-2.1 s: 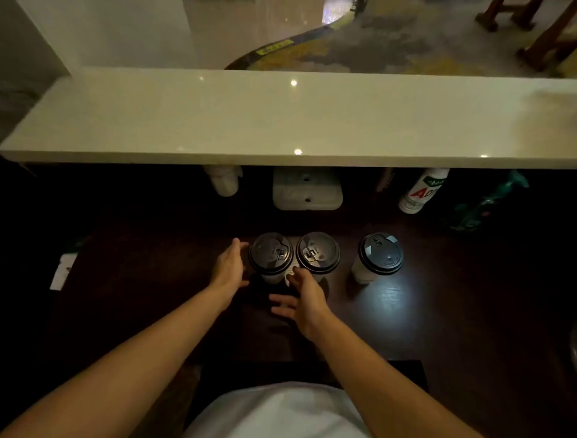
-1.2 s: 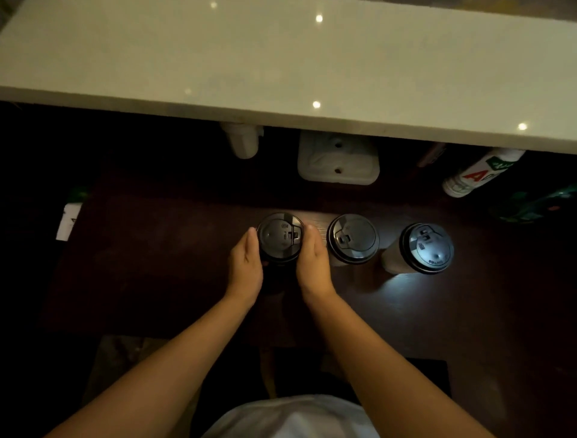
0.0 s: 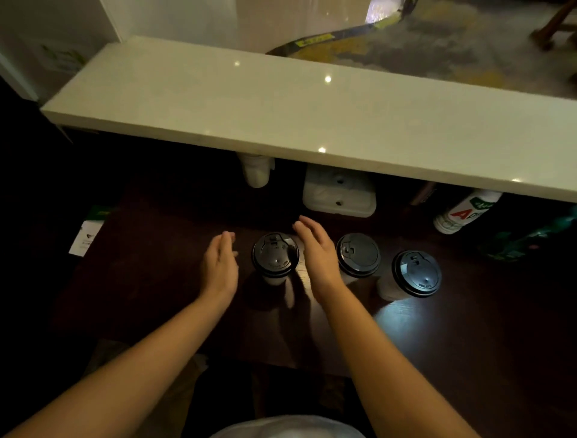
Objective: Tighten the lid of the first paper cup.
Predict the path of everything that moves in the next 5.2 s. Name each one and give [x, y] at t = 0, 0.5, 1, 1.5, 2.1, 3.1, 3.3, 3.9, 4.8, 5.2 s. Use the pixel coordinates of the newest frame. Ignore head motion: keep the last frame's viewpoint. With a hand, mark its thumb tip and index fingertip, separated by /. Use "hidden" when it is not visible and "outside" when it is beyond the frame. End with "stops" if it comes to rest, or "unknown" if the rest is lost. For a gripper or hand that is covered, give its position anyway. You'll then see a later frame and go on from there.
white paper cup with black lid: [275, 258] [276, 258] [274, 260] [271, 257] [267, 263] [270, 267] [269, 267] [274, 266] [279, 274] [272, 264]
left hand: [224, 233]/[235, 233] [248, 242]/[261, 243] [249, 245]/[265, 248] [250, 262]/[250, 267] [272, 275]/[267, 282] [247, 246]/[263, 252] [243, 250]/[259, 261] [247, 261]/[251, 261] [263, 237]/[265, 233] [243, 227]/[244, 232]
right hand: [296, 225]/[297, 217] [300, 244]/[288, 248] [298, 245]/[280, 255] [272, 228]/[272, 238] [240, 245]/[245, 243] [293, 261]/[274, 265] [295, 257]/[276, 266] [291, 233]/[277, 238] [265, 295]/[269, 256] [265, 290]/[263, 246]

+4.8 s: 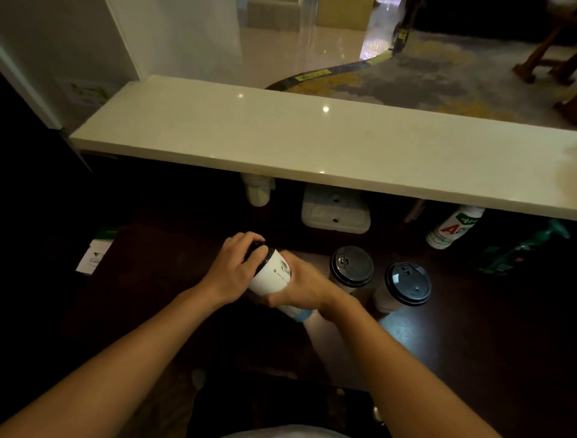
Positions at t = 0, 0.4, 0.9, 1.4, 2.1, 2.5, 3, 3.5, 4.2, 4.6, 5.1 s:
white paper cup with black lid: [279, 281] [272, 270] [281, 270] [291, 271] [308, 265] [317, 212] [315, 201] [331, 184] [328, 197] [324, 190] [315, 158]
left hand: [264, 246]/[266, 244] [246, 236]/[247, 242] [249, 241]/[255, 271] [257, 231]/[271, 236] [256, 301]/[230, 273] [255, 309]/[226, 280] [255, 307]/[225, 280] [256, 308]/[226, 280] [300, 257]/[281, 217] [312, 228]/[308, 182] [311, 189]/[296, 139]
right hand: [266, 301]/[269, 266] [265, 296]/[264, 256] [274, 289]/[272, 246] [270, 282]/[291, 250] [287, 269]/[304, 246] [305, 243]/[302, 191] [311, 216]/[287, 195] [335, 202]/[308, 157] [311, 212]/[325, 183] [312, 210]/[318, 178] [332, 172]/[328, 155]

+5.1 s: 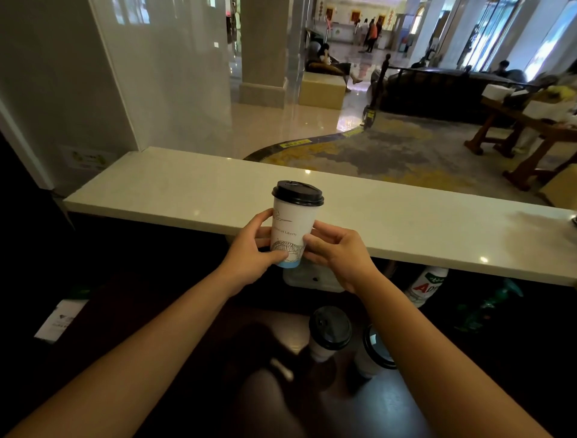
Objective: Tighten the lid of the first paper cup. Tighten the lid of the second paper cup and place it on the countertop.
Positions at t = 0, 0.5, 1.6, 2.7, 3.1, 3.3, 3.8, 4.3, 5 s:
white paper cup with black lid: [293, 225] [294, 196] stops
white paper cup with black lid: [328, 332] [328, 332] [328, 332] [328, 330] [297, 337] [292, 339] [288, 330] [285, 332] [286, 334]
left hand: [289, 253]/[276, 209] [289, 220]/[275, 181] [317, 221]/[311, 190] [310, 308]/[316, 315] [276, 315]/[279, 317] [267, 321]/[275, 324] [275, 337]/[274, 332] [263, 338]/[261, 342] [267, 313]/[278, 329]
right hand: [308, 238]/[305, 222] [304, 210]/[305, 195] [323, 210]/[320, 202] [349, 332]/[335, 332] [319, 334]/[306, 335] [315, 338]/[300, 333] [299, 308]/[306, 299] [297, 292]/[295, 295] [307, 330]/[292, 328]

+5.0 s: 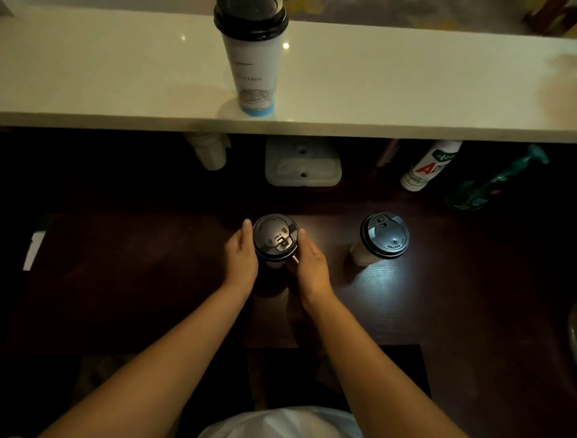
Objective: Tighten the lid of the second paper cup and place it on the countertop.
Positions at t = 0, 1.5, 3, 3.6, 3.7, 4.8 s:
white paper cup with black lid: [275, 240] [275, 233] [287, 197] [296, 211] [293, 206] [298, 210]
left hand: [249, 222]/[265, 237] [289, 235]/[268, 204] [244, 159]/[256, 187] [279, 169]/[265, 187] [269, 162]/[262, 182] [271, 173]/[273, 215]
right hand: [298, 232]/[281, 233] [265, 265]/[276, 226] [279, 226]/[273, 169] [273, 242]/[279, 187] [273, 239]/[280, 180] [290, 232]/[288, 181]

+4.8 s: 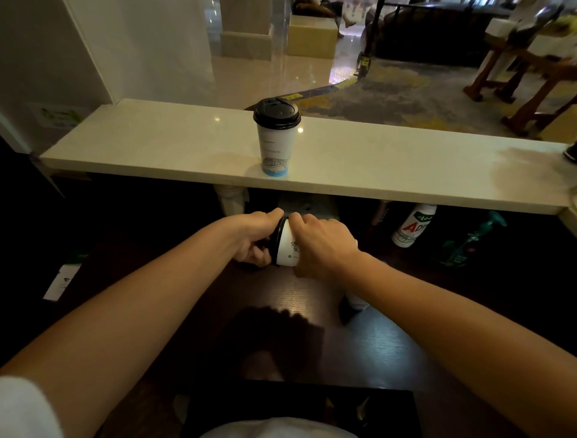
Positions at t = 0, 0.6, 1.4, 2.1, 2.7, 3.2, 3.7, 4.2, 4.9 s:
white paper cup with black lid: [300, 243] [305, 247] [281, 251] [282, 230] [307, 198] [309, 191] [311, 200] [318, 200] [328, 164]
left hand: [281, 214]/[280, 245] [285, 205]/[285, 221] [279, 275]/[270, 235] [253, 298]/[245, 274] [253, 302]/[245, 282] [254, 303]/[247, 284] [296, 240]/[290, 201] [308, 224]/[311, 188] [325, 196]/[310, 157]
right hand: [293, 260]/[294, 221] [275, 253]/[300, 221] [273, 261]/[285, 239] [279, 262]/[294, 218] [293, 219]/[284, 197] [302, 214]/[288, 182] [303, 207]/[314, 189] [326, 212]/[329, 196] [315, 187]/[325, 174]

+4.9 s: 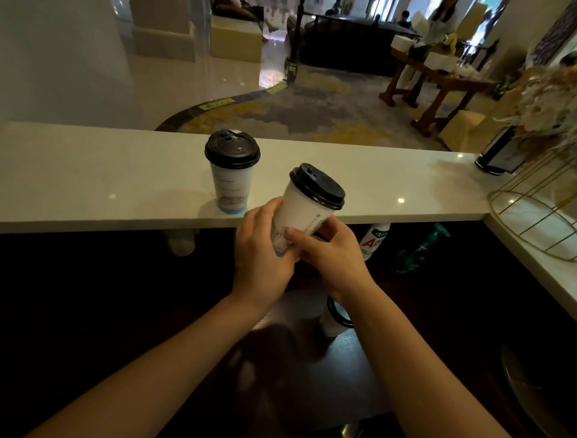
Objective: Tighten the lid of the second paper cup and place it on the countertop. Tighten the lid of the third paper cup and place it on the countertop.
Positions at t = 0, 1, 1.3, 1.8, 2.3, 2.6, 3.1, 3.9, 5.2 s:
white paper cup with black lid: [304, 211] [315, 168] [317, 167] [320, 171] stops
left hand: [300, 242]/[279, 200] [310, 199]/[290, 167] [314, 200]/[295, 171] [316, 204]/[300, 185] [303, 221]/[293, 196] [324, 266]/[328, 253] [338, 351]/[343, 347] [328, 291]/[328, 300] [352, 323]/[354, 328]
right hand: [290, 233]/[296, 216] [322, 193]/[319, 177] [319, 195]/[315, 176] [320, 205]/[316, 184] [341, 215]/[346, 198] [359, 256]/[355, 252] [384, 354]/[382, 353] [361, 292]/[345, 297] [319, 295]/[320, 296]

